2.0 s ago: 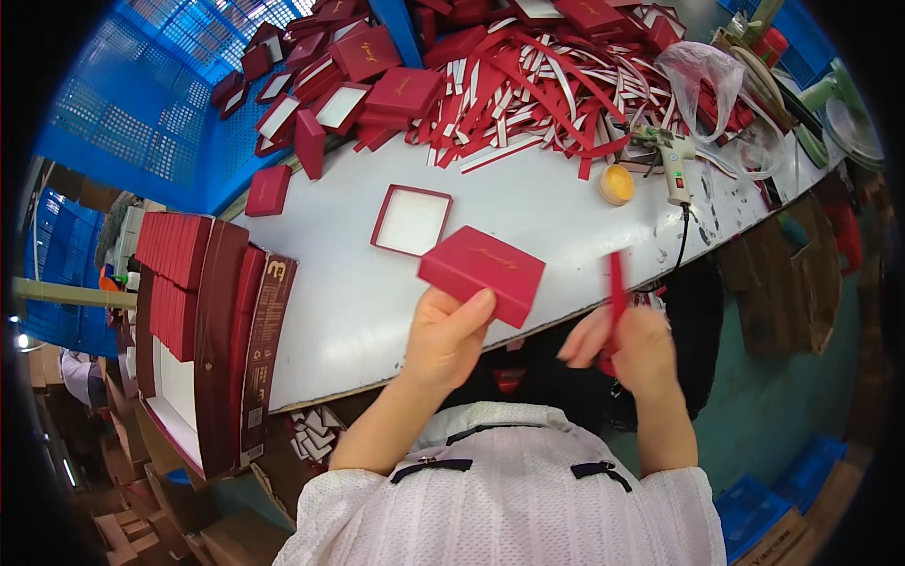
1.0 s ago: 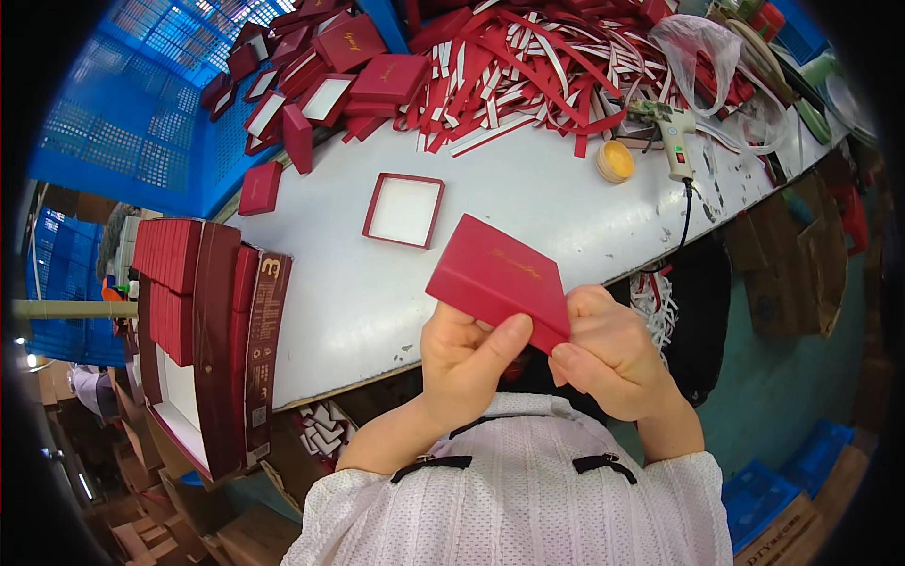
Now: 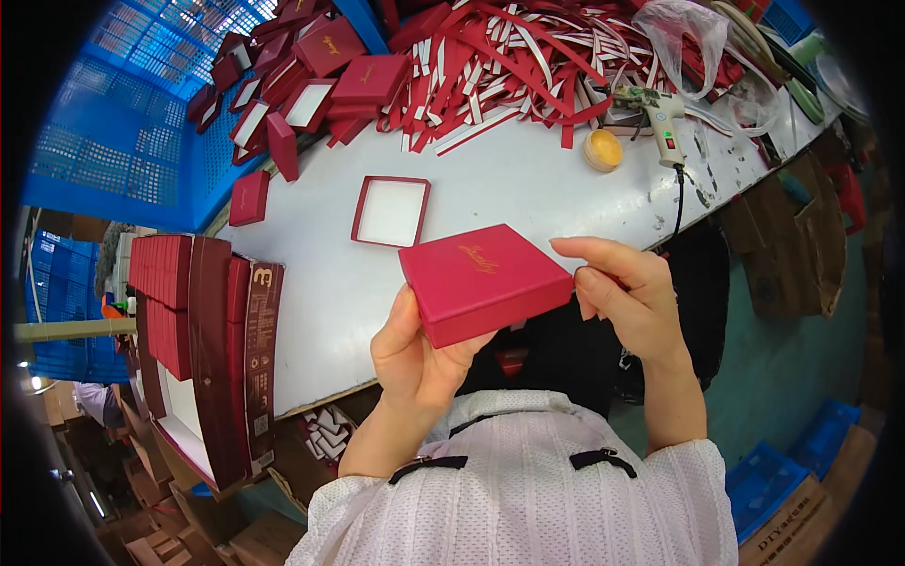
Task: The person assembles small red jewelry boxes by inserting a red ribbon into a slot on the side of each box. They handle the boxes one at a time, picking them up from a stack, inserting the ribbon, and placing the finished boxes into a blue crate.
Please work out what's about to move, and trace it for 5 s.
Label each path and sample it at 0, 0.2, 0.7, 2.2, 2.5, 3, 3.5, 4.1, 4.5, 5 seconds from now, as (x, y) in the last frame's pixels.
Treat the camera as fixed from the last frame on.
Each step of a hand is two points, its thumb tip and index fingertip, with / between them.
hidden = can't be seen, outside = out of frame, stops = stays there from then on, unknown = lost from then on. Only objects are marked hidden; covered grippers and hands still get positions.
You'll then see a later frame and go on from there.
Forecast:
red jewelry box lid: (485, 280) (463, 268) (488, 272) (481, 272) (483, 253) (485, 267) (497, 273) (497, 300) (473, 282) (392, 363)
red ribbon strip: (516, 307) (506, 300) (514, 297) (526, 304) (513, 303) (514, 290) (545, 308) (524, 313) hidden hidden
left hand: (393, 288)/(432, 257) (442, 305)/(466, 262) (408, 266)/(447, 251) (429, 264)/(467, 248) (450, 271)/(481, 243) (409, 262)/(444, 250) (431, 266)/(467, 254) (456, 268)/(504, 255) (486, 293)/(452, 238) (371, 372)/(368, 370)
right hand: (584, 278)/(560, 250) (557, 303)/(543, 276) (580, 275)/(572, 251) (558, 312)/(574, 275) (544, 305)/(548, 289) (574, 268)/(572, 248) (592, 282)/(602, 247) (543, 311)/(612, 209) (489, 294)/(490, 305) (494, 145)/(480, 129)

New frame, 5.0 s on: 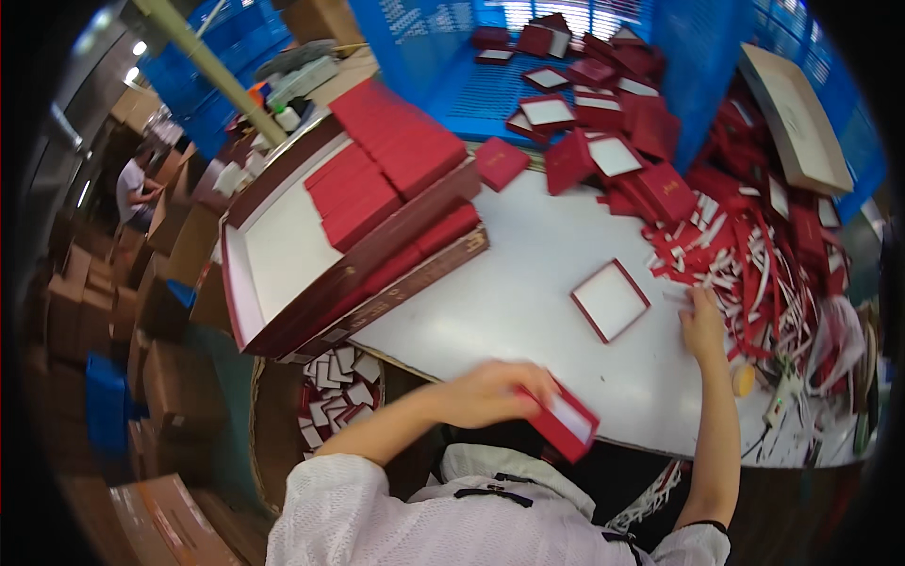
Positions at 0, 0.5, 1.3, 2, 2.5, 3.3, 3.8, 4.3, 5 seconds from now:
red jewelry box lid: (609, 300) (609, 300) (609, 300) (609, 300) (609, 300) (609, 300) (664, 359) (639, 381) (659, 408)
red ribbon strip: hidden (674, 309) (669, 387) (646, 415) (576, 429) (688, 511) (716, 435) (687, 433) (659, 460)
left hand: (536, 409)/(534, 404) (311, 157)/(326, 163) (653, 425)/(656, 429) (629, 470)/(641, 472) (554, 390)/(568, 386) (643, 417)/(658, 380) (614, 328)/(650, 340) (638, 411)/(653, 387) (652, 444)/(672, 428)
right hand: (689, 311)/(691, 292) (682, 319)/(687, 320) (669, 441)/(681, 433) (646, 487)/(656, 475) (684, 506)/(686, 499) (709, 562)/(694, 556) (699, 445)/(682, 449) (678, 457)/(665, 463) (658, 475)/(658, 492)

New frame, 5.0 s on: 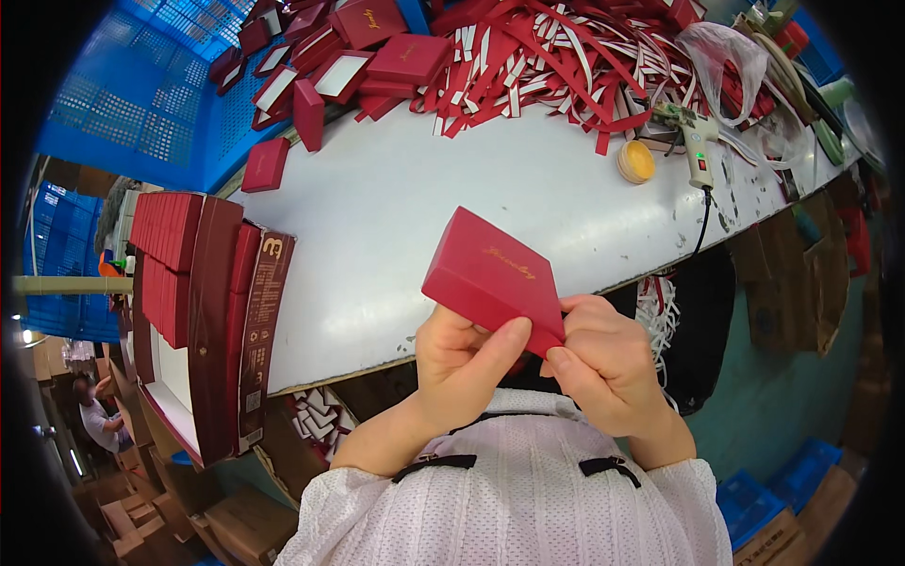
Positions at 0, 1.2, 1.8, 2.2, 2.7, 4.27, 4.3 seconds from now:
red jewelry box lid: (495, 277) (443, 275) (445, 277) (447, 278) (464, 254) (480, 253) (481, 254)
red ribbon strip: (539, 337) (479, 299) (487, 305) (485, 309) (500, 287) (514, 280) (514, 281)
left hand: (509, 326)/(521, 292) (350, 282)/(376, 257) unknown
right hand: (555, 353)/(575, 370) (544, 276)/(534, 253) (551, 283)/(545, 263) (565, 295)/(555, 279) (534, 294)/(531, 272) (582, 274)/(579, 256) (580, 270)/(578, 252)

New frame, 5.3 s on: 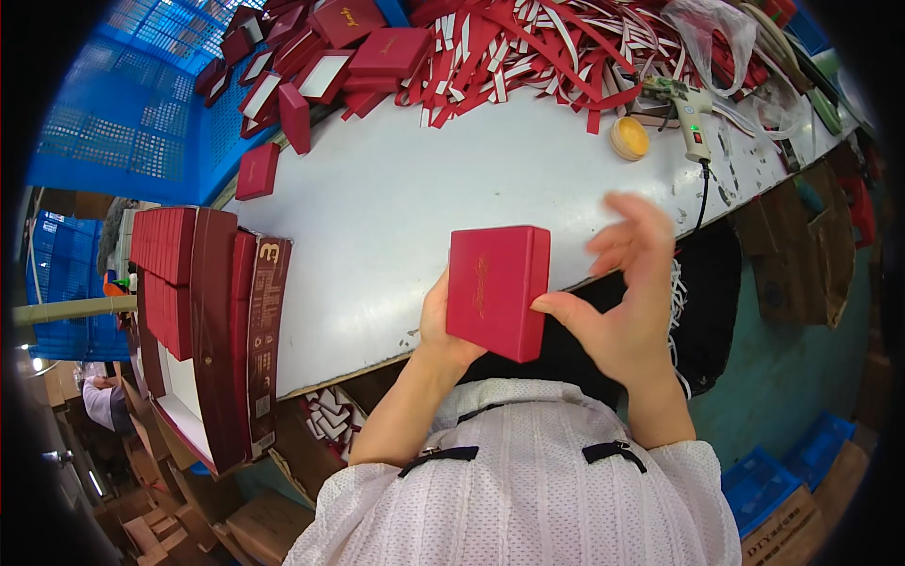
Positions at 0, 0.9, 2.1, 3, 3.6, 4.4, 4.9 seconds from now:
red jewelry box lid: (498, 290) (457, 323) hidden hidden hidden hidden hidden
red ribbon strip: hidden hidden (486, 87) (549, 238) (562, 267) (551, 341) (649, 286)
white ribbon backing strip: hidden hidden hidden (554, 241) (631, 257) hidden hidden
left hand: (454, 253)/(504, 239) (436, 330)/(424, 332) (316, 241)/(312, 215) (517, 242)/(532, 248) (524, 274)/(538, 276) (522, 367)/(538, 354) (143, 301)/(146, 296)
right hand: (558, 282)/(600, 214) (515, 109)/(516, 81) (491, 120)/(501, 117) (586, 255)/(591, 223) (653, 254)/(646, 251) (569, 346)/(575, 292) (840, 288)/(827, 282)

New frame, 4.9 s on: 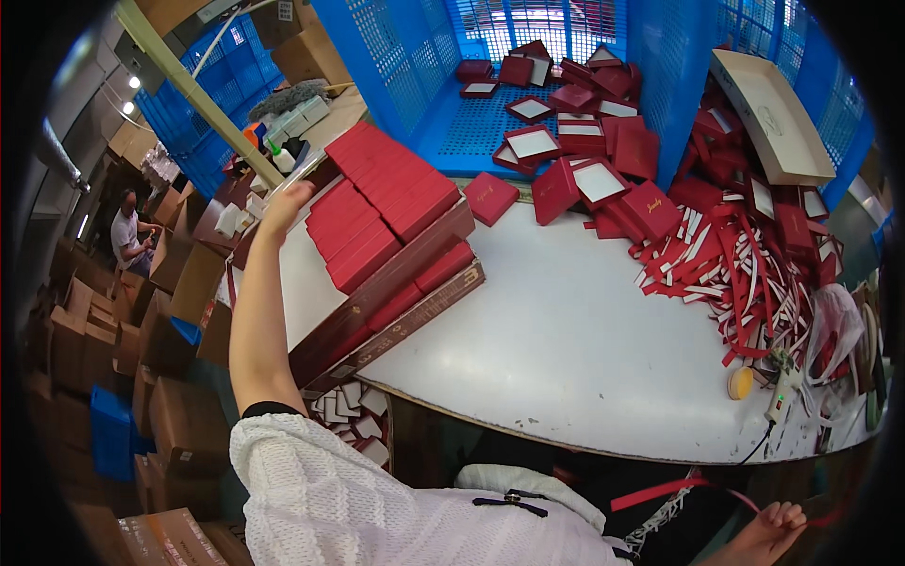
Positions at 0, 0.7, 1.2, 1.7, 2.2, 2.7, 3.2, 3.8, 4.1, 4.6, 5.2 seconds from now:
red jewelry box lid: (554, 191) (554, 191) (554, 191) (554, 191) (554, 191) (554, 191) (569, 183) (668, 391) (664, 411) (665, 384) (666, 397)
red ribbon strip: (700, 483) (765, 516) (765, 520) (746, 502) (746, 518) (752, 543) (710, 559) (716, 413) (727, 418) (668, 434) (671, 446)
left hand: (309, 188)/(312, 187) (334, 232)/(338, 217) (338, 215)/(321, 193) (328, 204)/(321, 190) (326, 192)/(329, 201) (399, 131)/(397, 128) (567, 226)/(560, 160) (652, 436)/(675, 338) (642, 349)/(663, 374) (660, 413)/(676, 397) (646, 424)/(677, 417)
right hand: (801, 529)/(796, 521) (795, 526)/(785, 516) (795, 532)/(784, 519) (799, 516)/(789, 507) (793, 530)/(782, 522) (783, 545)/(761, 552) outside (660, 432)/(690, 429) (689, 445)/(710, 440) (673, 450)/(669, 459) (676, 460)/(672, 476)

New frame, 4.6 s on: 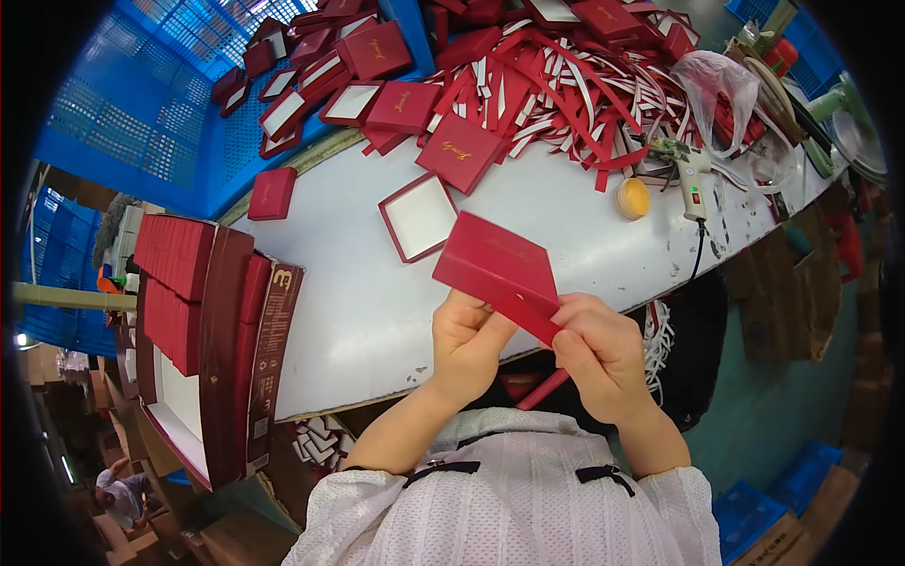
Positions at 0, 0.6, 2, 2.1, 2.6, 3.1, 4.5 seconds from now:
red jewelry box lid: (496, 269) (505, 283) (451, 254) (450, 256) (472, 276) (464, 251) (488, 272)
red ribbon strip: (537, 323) (547, 338) (501, 280) (496, 280) (501, 289) (507, 282) (509, 299)
left hand: (512, 305)/(519, 276) (492, 332)/(530, 301) (371, 267)/(394, 239) (367, 272)/(386, 244) (383, 286)/(415, 251) (385, 254)/(424, 237) (407, 272)/(448, 258)
right hand: (557, 339)/(561, 349) (569, 348)/(577, 368) (575, 274)/(566, 256) (567, 268)/(558, 250) (550, 281)/(541, 262) (573, 272)/(567, 252) (563, 274)/(557, 259)

